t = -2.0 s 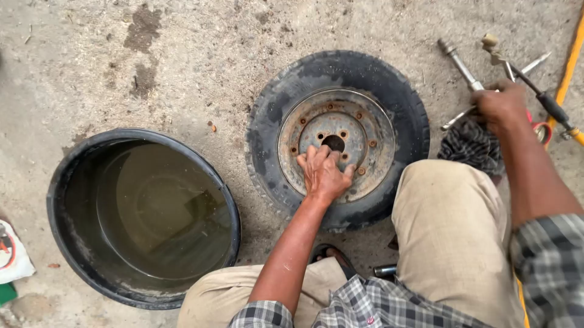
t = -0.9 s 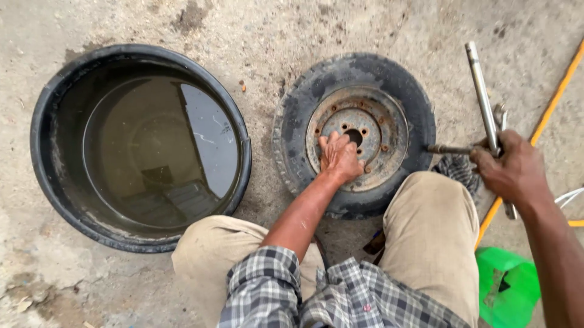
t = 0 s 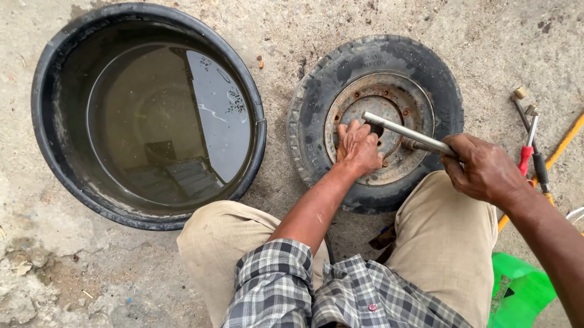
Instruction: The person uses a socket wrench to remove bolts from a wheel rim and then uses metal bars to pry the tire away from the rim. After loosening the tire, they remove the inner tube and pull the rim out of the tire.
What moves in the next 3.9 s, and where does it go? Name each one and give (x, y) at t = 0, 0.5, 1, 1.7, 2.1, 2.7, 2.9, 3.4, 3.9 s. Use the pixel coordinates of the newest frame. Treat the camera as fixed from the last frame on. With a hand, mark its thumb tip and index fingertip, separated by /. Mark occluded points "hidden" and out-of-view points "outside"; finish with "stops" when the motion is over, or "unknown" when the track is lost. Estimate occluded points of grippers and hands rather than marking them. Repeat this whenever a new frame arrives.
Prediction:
metal T-handle socket wrench: (449, 149) (446, 151) (441, 157) (468, 141) (475, 142) (467, 139) (471, 134) (451, 147) (433, 157)
left hand: (379, 156)/(371, 148) (379, 157)/(374, 150) (381, 160)/(372, 152) (380, 155)/(376, 145) (380, 155)/(379, 150) (383, 150)/(383, 143) (389, 153)/(388, 141) (376, 157)/(376, 148) (384, 142)/(371, 138)
right hand: (445, 159)/(446, 151) (447, 159)/(446, 148) (446, 163)/(441, 160) (446, 173)/(442, 127) (461, 161)/(462, 143) (446, 109)/(452, 129) (455, 118)/(475, 105) (427, 146)/(438, 140) (418, 153)/(434, 153)

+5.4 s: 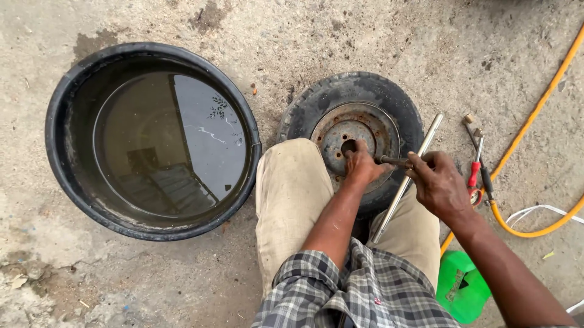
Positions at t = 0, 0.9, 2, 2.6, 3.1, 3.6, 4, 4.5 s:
metal T-handle socket wrench: (411, 165) (406, 173) (400, 154) (410, 153) (408, 161) (402, 165) (404, 163) (407, 156)
left hand: (393, 168)/(358, 141) (361, 139)/(355, 144) (352, 164)/(352, 163) (371, 154)/(356, 142) (395, 163)/(377, 140) (394, 162)/(377, 145) stops
right hand: (408, 175)/(409, 155) (409, 176)/(391, 164) (398, 125)/(388, 135) (404, 154)/(404, 140) (394, 181)/(404, 132) (382, 194)/(393, 150) (422, 161)/(399, 125) (427, 148)/(400, 141)

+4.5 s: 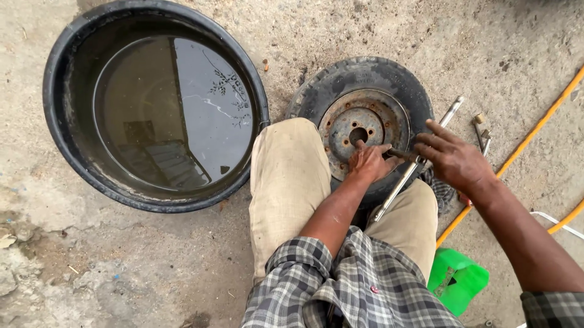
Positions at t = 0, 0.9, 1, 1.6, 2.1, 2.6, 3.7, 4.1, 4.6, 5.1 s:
metal T-handle socket wrench: (418, 160) (421, 154) (424, 154) (414, 169) (383, 167) (401, 187) (409, 164) (410, 173) (420, 166) (428, 165)
left hand: (404, 163)/(388, 145) (373, 144)/(365, 143) (372, 146)/(359, 137) (374, 149)/(373, 156) (387, 152)/(369, 142) (374, 155)/(368, 153) stops
right hand: (441, 154)/(414, 144) (419, 162)/(425, 158) (416, 161)/(425, 159) (444, 151)/(407, 128) (388, 191)/(368, 160) (397, 190)/(429, 165) (407, 169)/(407, 162) (407, 174)/(405, 169) (411, 157)/(410, 153) (419, 170)/(414, 162)

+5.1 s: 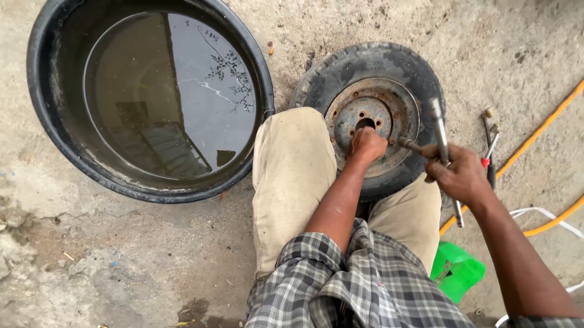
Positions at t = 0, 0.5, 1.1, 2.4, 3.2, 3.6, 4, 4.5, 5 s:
metal T-handle socket wrench: (443, 156) (423, 161) (433, 156) (431, 159) (427, 162) (435, 154) (427, 164) (428, 161) (427, 158)
left hand: (381, 141)/(377, 143) (382, 144)/(380, 143) (379, 139)/(372, 138) (376, 140)/(373, 144) (379, 135)/(375, 142) (381, 139)/(377, 144) (382, 137)/(377, 144) (423, 168)/(423, 138) (398, 181)/(400, 157)
right hand: (432, 161)/(427, 152) (422, 165)/(414, 161) (418, 153)/(420, 147) (428, 161)/(423, 161) (414, 153)/(414, 150) (422, 157)/(468, 120) (444, 158)/(419, 130) (438, 154)/(426, 139) (452, 151)/(443, 145)

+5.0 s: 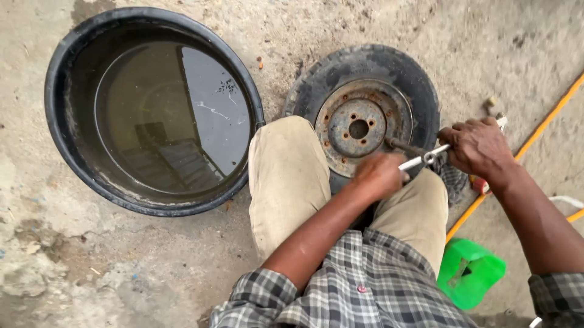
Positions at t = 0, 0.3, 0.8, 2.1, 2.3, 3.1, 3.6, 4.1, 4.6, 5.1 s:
metal T-handle socket wrench: (428, 158) (423, 163) (419, 173) (419, 157) (427, 161) (420, 168) (418, 146) (426, 159) (417, 145) (418, 160)
left hand: (401, 183)/(401, 159) (414, 129)/(401, 126) (445, 140)/(404, 106) (317, 99)/(316, 95) (323, 96)/(322, 91) (326, 91)/(324, 88) (324, 90)/(324, 89) (332, 95)/(332, 91) stops
right hand: (453, 148)/(443, 143) (429, 176)/(431, 167) (417, 186)/(406, 193) (424, 144)/(437, 139) (432, 163)/(424, 123) (417, 165)/(422, 127) (402, 154)/(406, 142) (448, 170)/(416, 127) (403, 139)/(410, 152) (424, 172)/(392, 158)

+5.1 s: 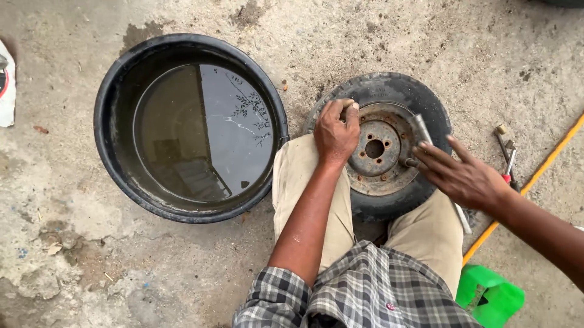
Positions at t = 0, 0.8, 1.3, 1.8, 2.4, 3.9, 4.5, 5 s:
metal T-handle socket wrench: (439, 170) (439, 169) (434, 164) (429, 170) (424, 167) (432, 179) (428, 163) (433, 164)
left hand: (354, 105)/(352, 104) (351, 105)/(350, 105) (350, 105)/(348, 105) (375, 124)/(364, 123) (386, 112)/(380, 131) (412, 206)/(405, 194) (398, 164)/(399, 147) (406, 134)/(404, 132)
right hand: (446, 182)/(412, 168) (432, 179)/(424, 128) (436, 168)/(422, 163) (413, 170)/(427, 156) (453, 184)/(464, 195) (451, 173)/(449, 153) (444, 168)/(460, 171) (440, 178)/(448, 185)

